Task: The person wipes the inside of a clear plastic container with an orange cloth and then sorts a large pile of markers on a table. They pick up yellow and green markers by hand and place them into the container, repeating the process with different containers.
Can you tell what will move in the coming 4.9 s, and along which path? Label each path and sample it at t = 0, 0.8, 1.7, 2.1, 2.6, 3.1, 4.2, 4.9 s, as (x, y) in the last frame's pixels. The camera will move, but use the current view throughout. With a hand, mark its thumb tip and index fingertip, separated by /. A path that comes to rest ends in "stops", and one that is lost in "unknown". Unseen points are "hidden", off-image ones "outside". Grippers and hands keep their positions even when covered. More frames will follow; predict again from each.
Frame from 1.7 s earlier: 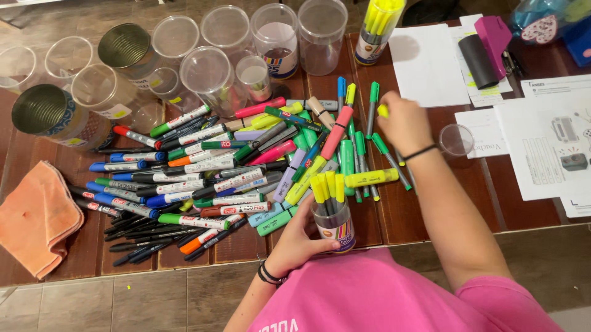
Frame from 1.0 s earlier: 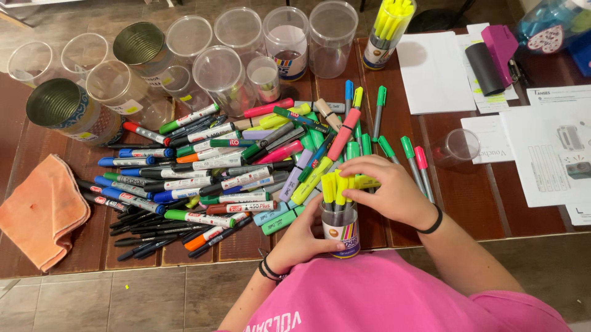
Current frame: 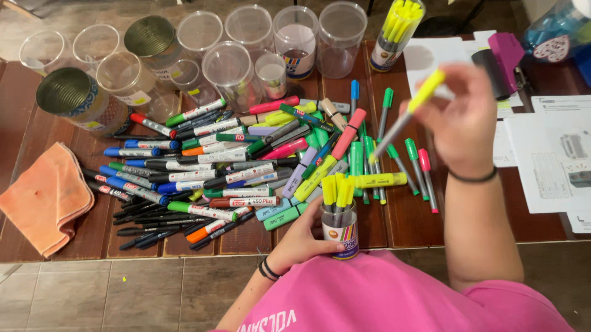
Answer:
labelled clear marker tub: (340, 232) (351, 237) (344, 240) (350, 241) (351, 243) (322, 233) (350, 231) (351, 240)
slim yellow-capped gray marker: (407, 114) (359, 204) hidden hidden hidden hidden hidden hidden
slim yellow-capped gray marker: hidden hidden (384, 149) (383, 189) (360, 212) hidden hidden hidden
slim green-capped gray marker: (403, 169) (403, 169) (403, 169) (403, 169) (403, 169) (403, 169) (429, 133) (364, 192)
chunky yellow highlighter: (380, 180) (380, 180) (380, 180) (380, 180) (380, 180) (403, 177) (401, 183) (401, 183)
left hand: (343, 246)/(333, 194) (354, 256)/(350, 197) (347, 262)/(341, 203) (349, 267)/(346, 208) (349, 269)/(348, 211) (324, 248)/(308, 204) (347, 235)/(358, 202) (359, 243)/(357, 215)
right hand: (409, 108)/(433, 75) (357, 184)/(353, 179) (381, 145)/(391, 126) (393, 185)/(418, 154) (364, 207)/(360, 192) (344, 185)/(347, 157) (420, 143)/(440, 116) (360, 190)/(360, 174)

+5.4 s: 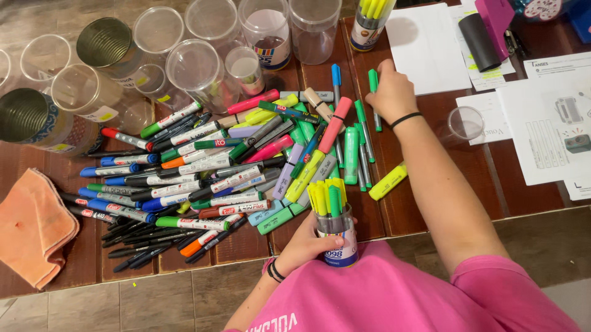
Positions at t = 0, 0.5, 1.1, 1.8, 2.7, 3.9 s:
slim green-capped gray marker: (375, 100) (350, 176) (334, 208) hidden hidden hidden
slim green-capped gray marker: (365, 131) (365, 131) (365, 131) (337, 181) (328, 210) hidden
right hand: (373, 94)/(381, 73) (343, 179)/(360, 129) (369, 113)/(371, 103) (349, 159)/(354, 126) (340, 176)/(326, 171) (325, 201)/(316, 172)

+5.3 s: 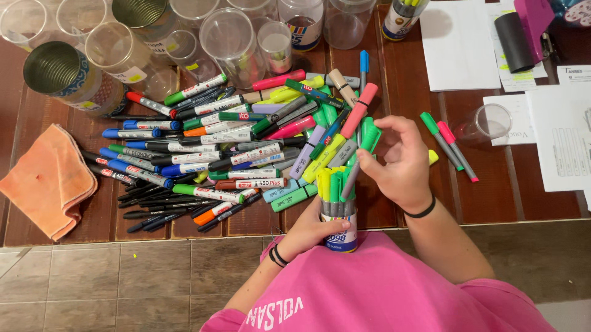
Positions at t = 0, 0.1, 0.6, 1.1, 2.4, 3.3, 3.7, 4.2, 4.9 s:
labelled clear marker tub: (339, 226) (338, 227) (342, 228) (340, 230) (366, 218) hidden hidden hidden hidden
pair of slim green-capped gray markers: (360, 161) (357, 162) (356, 166) (354, 174) (383, 213) hidden hidden hidden hidden
left hand: (350, 228)/(344, 201) (350, 229)/(344, 201) (356, 234)/(349, 203) (355, 236)/(347, 203) (374, 226)/(358, 183) (396, 215)/(395, 197) (393, 210)/(391, 188) (331, 235)/(327, 213) (362, 225)/(351, 187)
right hand: (359, 150)/(379, 124) (356, 149)/(377, 126) (349, 140)/(365, 121) (349, 151)/(362, 133) (371, 238)/(373, 183) (351, 230)/(339, 216) (342, 212)/(336, 191) (349, 218)/(331, 203) (329, 224)/(316, 193)

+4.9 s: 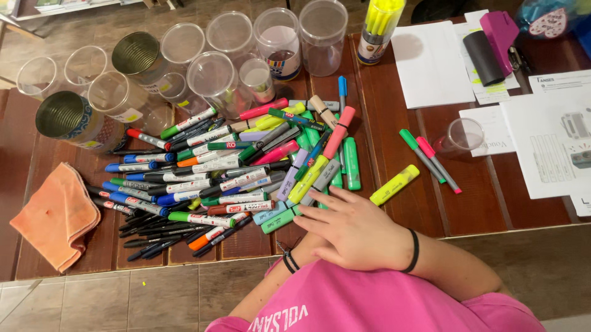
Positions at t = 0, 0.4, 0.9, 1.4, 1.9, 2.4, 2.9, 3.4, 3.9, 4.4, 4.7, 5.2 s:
labelled clear marker tub: hidden (331, 240) (343, 230) (344, 230) (342, 228) (343, 232) (340, 235) (344, 249) (341, 240) (326, 226) (343, 190) (377, 77)
clear plastic tub lid: (461, 137) (461, 137) (440, 166) (398, 211) (385, 200) (371, 210) (369, 206) (367, 204) (356, 200) (366, 195) (372, 164) (390, 52)
left hand: (346, 251)/(333, 214) (347, 257)/(330, 214) (357, 246)/(336, 207) (357, 251)/(338, 199) (354, 247)/(335, 212) (354, 252)/(344, 221) (353, 261)/(322, 188) (345, 247)/(349, 195) (323, 220)/(327, 181) (258, 237)/(284, 211) (267, 230)/(281, 213) (244, 240)/(249, 235)
right hand: (313, 252)/(300, 222) (376, 187)/(380, 160) (438, 186)/(468, 145) (396, 245)/(416, 193) (396, 222)/(402, 179) (384, 233)/(389, 197) (380, 232)/(366, 194) (380, 240)/(376, 179) (352, 225)/(367, 182) (353, 225)/(382, 177) (355, 202)/(393, 141) (365, 77)/(403, 38)

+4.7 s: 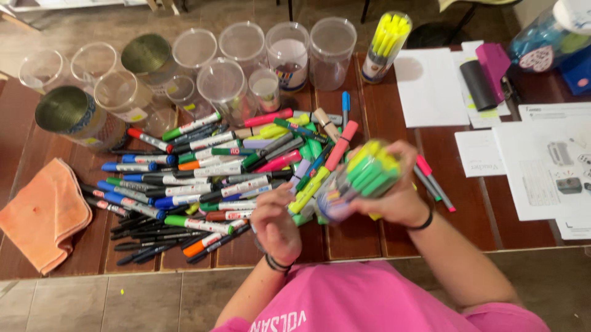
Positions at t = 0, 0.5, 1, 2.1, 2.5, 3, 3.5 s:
labelled clear marker tub: (342, 196) (376, 92) (375, 94) (375, 94) hidden hidden hidden
clear plastic tub lid: (372, 171) (390, 68) (388, 70) (388, 70) hidden hidden hidden
empty clear tub with label: (288, 56) (288, 56) (288, 56) (229, 211) (135, 259) (67, 262) (59, 267)
orange cloth: (44, 214) (44, 214) (44, 214) (44, 214) (44, 214) (38, 218) (20, 256)
left hand: (266, 230)/(280, 214) (241, 241)/(247, 235) (241, 238)/(250, 238) (230, 244)/(210, 212) (122, 294)/(120, 262) (41, 297)/(51, 267) (13, 276)/(43, 250)
right hand: (353, 207)/(393, 149) (365, 91)/(403, 57) (285, 102)/(304, 66) (237, 220)/(232, 171) (79, 206)/(95, 195) (44, 193)/(57, 185) (42, 308)/(25, 247)

